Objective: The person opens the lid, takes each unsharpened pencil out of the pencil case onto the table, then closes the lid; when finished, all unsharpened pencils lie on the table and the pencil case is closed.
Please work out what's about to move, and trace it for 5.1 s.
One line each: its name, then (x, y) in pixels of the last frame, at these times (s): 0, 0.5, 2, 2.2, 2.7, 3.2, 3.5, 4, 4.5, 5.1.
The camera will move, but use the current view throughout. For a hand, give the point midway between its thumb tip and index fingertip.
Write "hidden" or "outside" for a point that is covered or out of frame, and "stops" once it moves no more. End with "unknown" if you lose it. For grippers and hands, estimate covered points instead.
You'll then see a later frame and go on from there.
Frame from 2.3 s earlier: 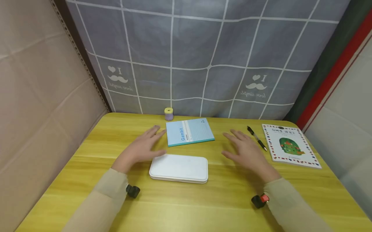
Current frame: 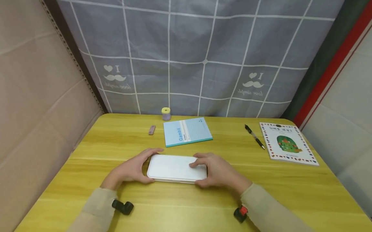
white pencil case with hinged lid: (177, 168) (177, 168) (176, 167) (177, 165) (178, 159) (178, 157) stops
left hand: (159, 167) (158, 168) (158, 168) (157, 165) (152, 161) stops
right hand: (192, 177) (192, 176) (193, 170) (193, 162) (197, 150) (204, 143) (205, 144) (210, 143) (194, 165) (192, 167)

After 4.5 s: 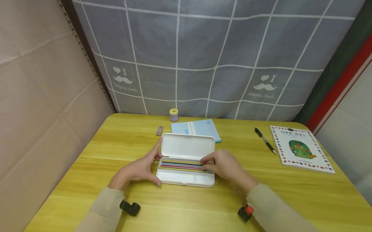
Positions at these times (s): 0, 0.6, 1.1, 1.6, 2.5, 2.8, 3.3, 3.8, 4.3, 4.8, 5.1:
dark blue striped pencil: hidden hidden (182, 166) (184, 165) (205, 160) (217, 159) (236, 156) (241, 158) stops
right hand: (201, 167) (199, 169) (199, 169) (201, 169) (221, 163) (232, 161) (250, 159) (255, 159) stops

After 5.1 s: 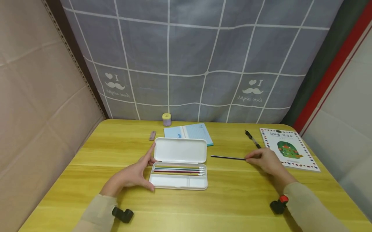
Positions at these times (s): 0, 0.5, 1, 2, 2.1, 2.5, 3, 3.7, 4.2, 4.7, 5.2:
red striped pencil: (178, 171) (178, 171) (178, 171) (178, 171) (178, 171) (178, 171) (178, 171) (182, 169) (184, 169) (196, 166) (210, 163)
right hand: (246, 161) (246, 160) (245, 157) (212, 162) (209, 162) (202, 168) (195, 172) (195, 174) (199, 171) (213, 167) (228, 165)

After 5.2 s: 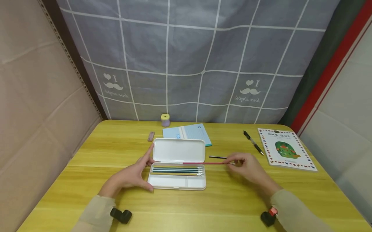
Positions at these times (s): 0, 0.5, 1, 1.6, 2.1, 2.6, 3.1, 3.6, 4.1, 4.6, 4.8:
red striped pencil: (208, 163) (220, 163) (229, 162) (231, 163) stops
right hand: (226, 165) (238, 164) (246, 163) (248, 165) (248, 165) (248, 165) (231, 163) (209, 166) (197, 172) (193, 172) (193, 172)

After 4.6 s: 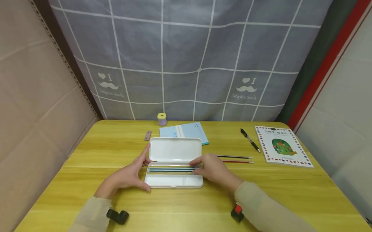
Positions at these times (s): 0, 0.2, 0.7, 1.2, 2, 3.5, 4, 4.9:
yellow striped pencil: (174, 173) (174, 173) (174, 171) (175, 170) (187, 166) (217, 161) (224, 163) (229, 166)
right hand: (190, 171) (190, 171) (189, 171) (190, 170) (202, 168) (233, 164) (240, 164) (245, 167)

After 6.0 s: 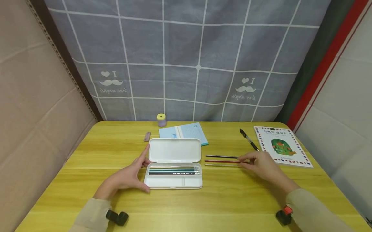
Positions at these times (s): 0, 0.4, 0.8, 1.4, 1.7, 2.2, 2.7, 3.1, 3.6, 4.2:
black and silver pencil: (174, 173) (174, 173) (174, 173) (174, 173) (174, 173) (173, 173) (173, 173) (174, 172) (177, 174) (184, 169)
right hand: (239, 164) (223, 164) (205, 166) (193, 172) (192, 172) (190, 173) (190, 173) (191, 172) (197, 174) (203, 171)

